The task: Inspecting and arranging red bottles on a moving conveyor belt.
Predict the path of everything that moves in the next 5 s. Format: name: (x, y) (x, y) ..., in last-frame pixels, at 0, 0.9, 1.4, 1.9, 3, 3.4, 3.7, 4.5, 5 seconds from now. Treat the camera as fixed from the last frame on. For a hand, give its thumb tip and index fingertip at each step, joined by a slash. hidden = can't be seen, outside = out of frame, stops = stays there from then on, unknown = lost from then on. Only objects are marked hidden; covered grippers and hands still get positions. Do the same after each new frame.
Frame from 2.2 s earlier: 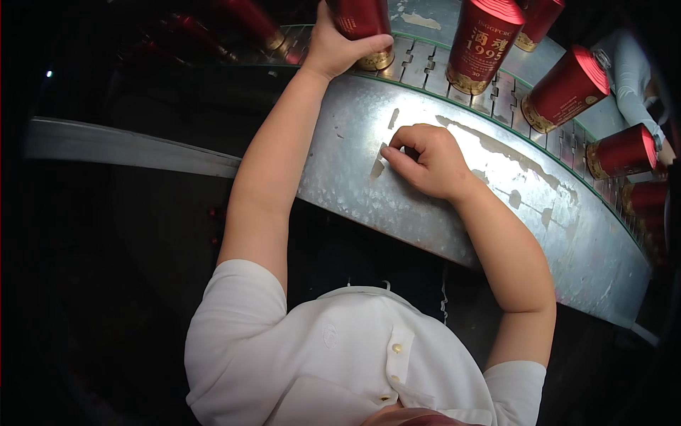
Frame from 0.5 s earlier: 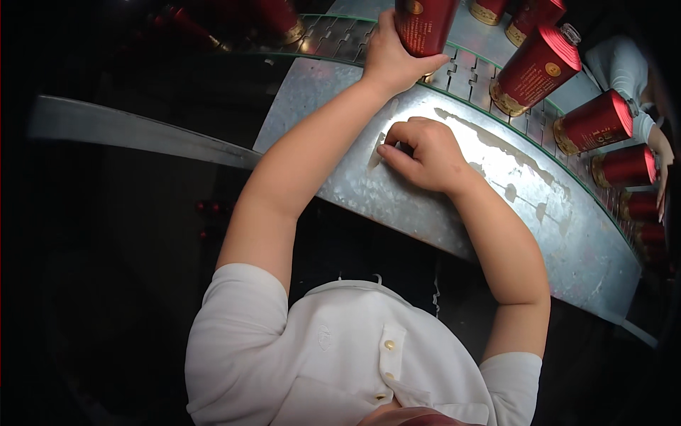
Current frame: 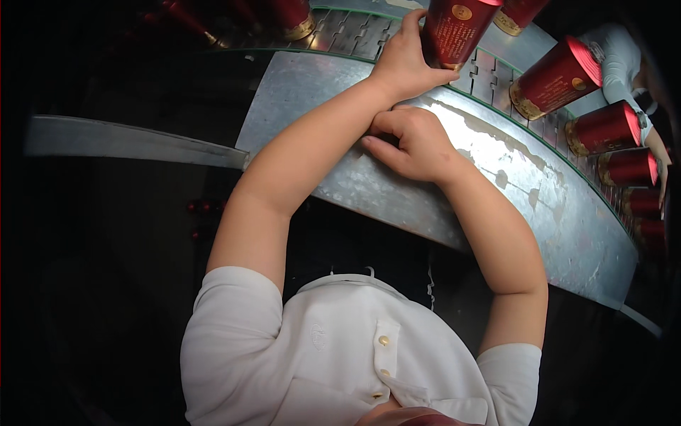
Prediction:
red bottle with gold base: (458, 31) (527, 62) (527, 62) hidden hidden hidden hidden hidden hidden
red bottle with gold base: (289, 17) (369, 12) (372, 18) (372, 18) (372, 18) hidden hidden hidden hidden
left hand: (451, 73)/(420, 17) (395, 45)/(345, 0) (310, 32)/(302, 22) (280, 27)/(283, 26) (288, 24)/(291, 26) (279, 26)/(282, 26) (268, 21)/(275, 22) stops
right hand: (368, 143)/(375, 137) (390, 86)/(398, 80) outside outside outside outside outside outside outside

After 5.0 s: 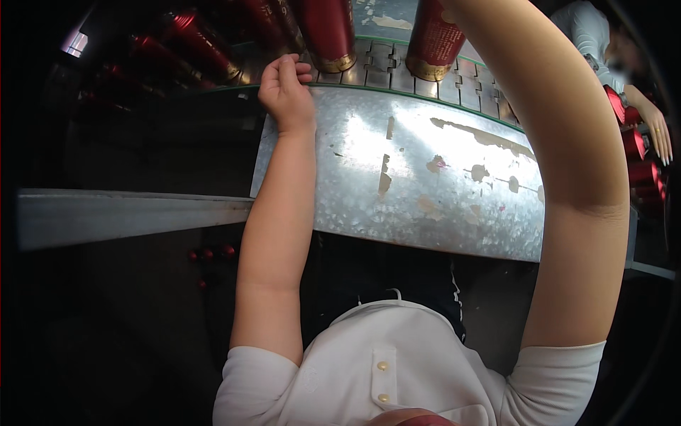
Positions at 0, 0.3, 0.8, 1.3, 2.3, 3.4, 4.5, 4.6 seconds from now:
left hand: (284, 56)/(296, 55) (289, 57)/(300, 56) (293, 60)/(302, 60) (299, 56)/(307, 56) (304, 58)/(312, 59) (306, 56)/(311, 58) (303, 61)/(307, 62) (310, 60)/(314, 61)

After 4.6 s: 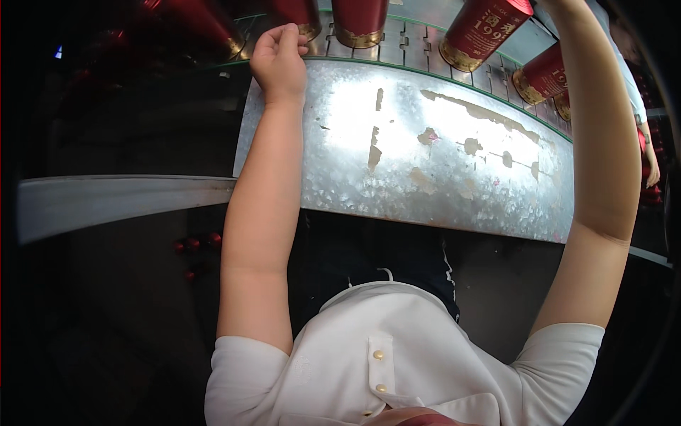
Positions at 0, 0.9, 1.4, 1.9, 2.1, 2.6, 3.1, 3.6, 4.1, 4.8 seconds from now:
left hand: (290, 25)/(295, 27) (289, 25)/(296, 29) (276, 28)/(285, 33) (277, 33)/(285, 38) (278, 28)/(287, 34) (276, 26)/(284, 32) (273, 25)/(280, 31) (271, 24)/(281, 29) (272, 27)/(282, 32) (235, 38)/(251, 38)

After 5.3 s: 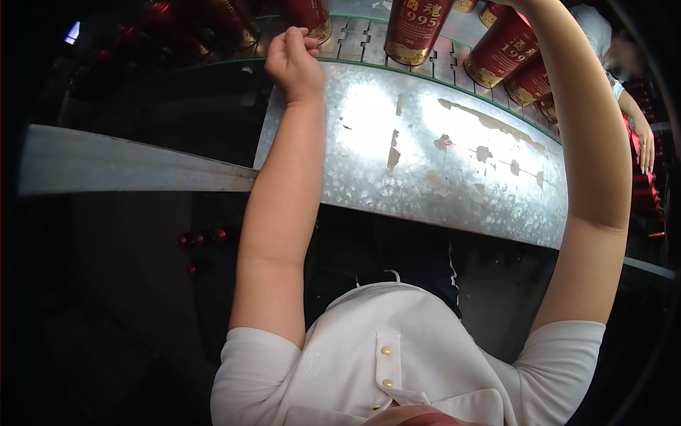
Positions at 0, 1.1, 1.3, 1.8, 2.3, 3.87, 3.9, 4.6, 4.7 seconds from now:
left hand: (289, 27)/(304, 29) (293, 31)/(308, 31) (287, 29)/(302, 29) (283, 28)/(301, 30) (273, 29)/(294, 31) (272, 34)/(293, 36) (274, 33)/(295, 35) (255, 36)/(277, 34) (254, 36)/(275, 34)

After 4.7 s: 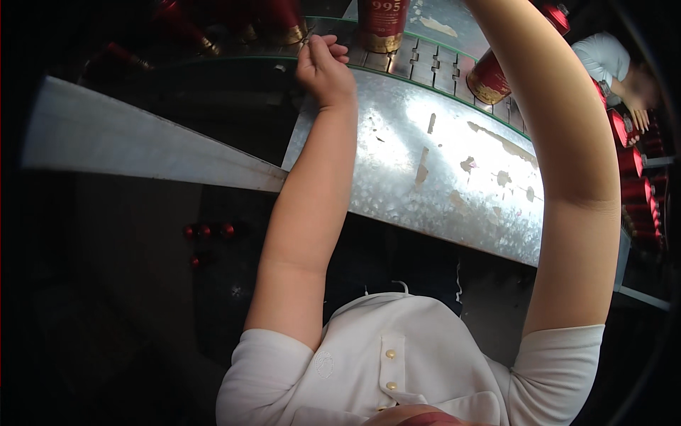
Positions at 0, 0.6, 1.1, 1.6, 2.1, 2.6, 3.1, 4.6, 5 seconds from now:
left hand: (310, 36)/(331, 38) (326, 34)/(347, 39) (317, 41)/(338, 42) (321, 36)/(342, 39) (330, 33)/(350, 37) (334, 33)/(354, 40) (325, 37)/(345, 40) (360, 35)/(378, 40) (430, 62)/(435, 70)
right hand: outside outside outside outside outside outside outside (559, 127)/(575, 97) (571, 199)/(585, 170)

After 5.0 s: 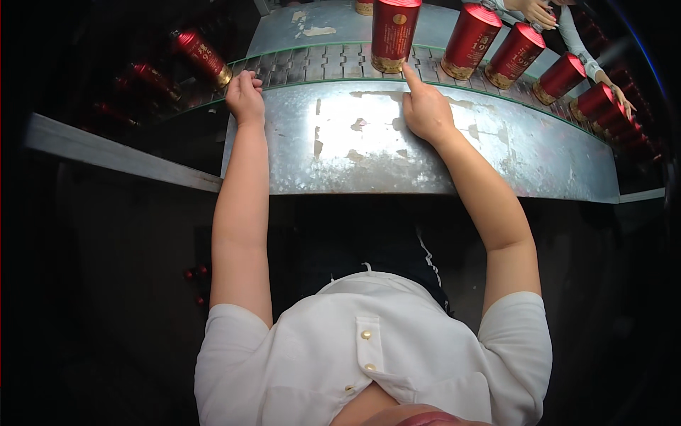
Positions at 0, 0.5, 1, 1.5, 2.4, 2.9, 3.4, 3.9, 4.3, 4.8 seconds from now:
red bottle with gold base: (202, 59) (202, 59) (267, 36) (315, 23) (372, 44) (384, 39) (405, 31) stops
red bottle with gold base: (155, 84) (155, 84) (155, 84) (155, 84) (155, 84) (155, 84) (322, 40) (355, 32) (354, 44) (354, 44)
left hand: (242, 71)/(253, 73) (281, 96)/(273, 91) (293, 54)/(243, 48) (333, 45)/(303, 30) (282, 66)/(255, 59) (271, 72)/(245, 65) (266, 70)/(244, 67) (268, 70)/(248, 64) (260, 75)/(242, 71) (254, 77)/(234, 74)
right hand: (407, 95)/(405, 63) (404, 129)/(402, 125) (401, 105)/(400, 100) (406, 90)/(406, 90) (383, 63)/(403, 35) (379, 67)/(408, 41) (327, 44)/(341, 19) (341, 53)/(385, 28) (314, 4)/outside (311, 3)/outside

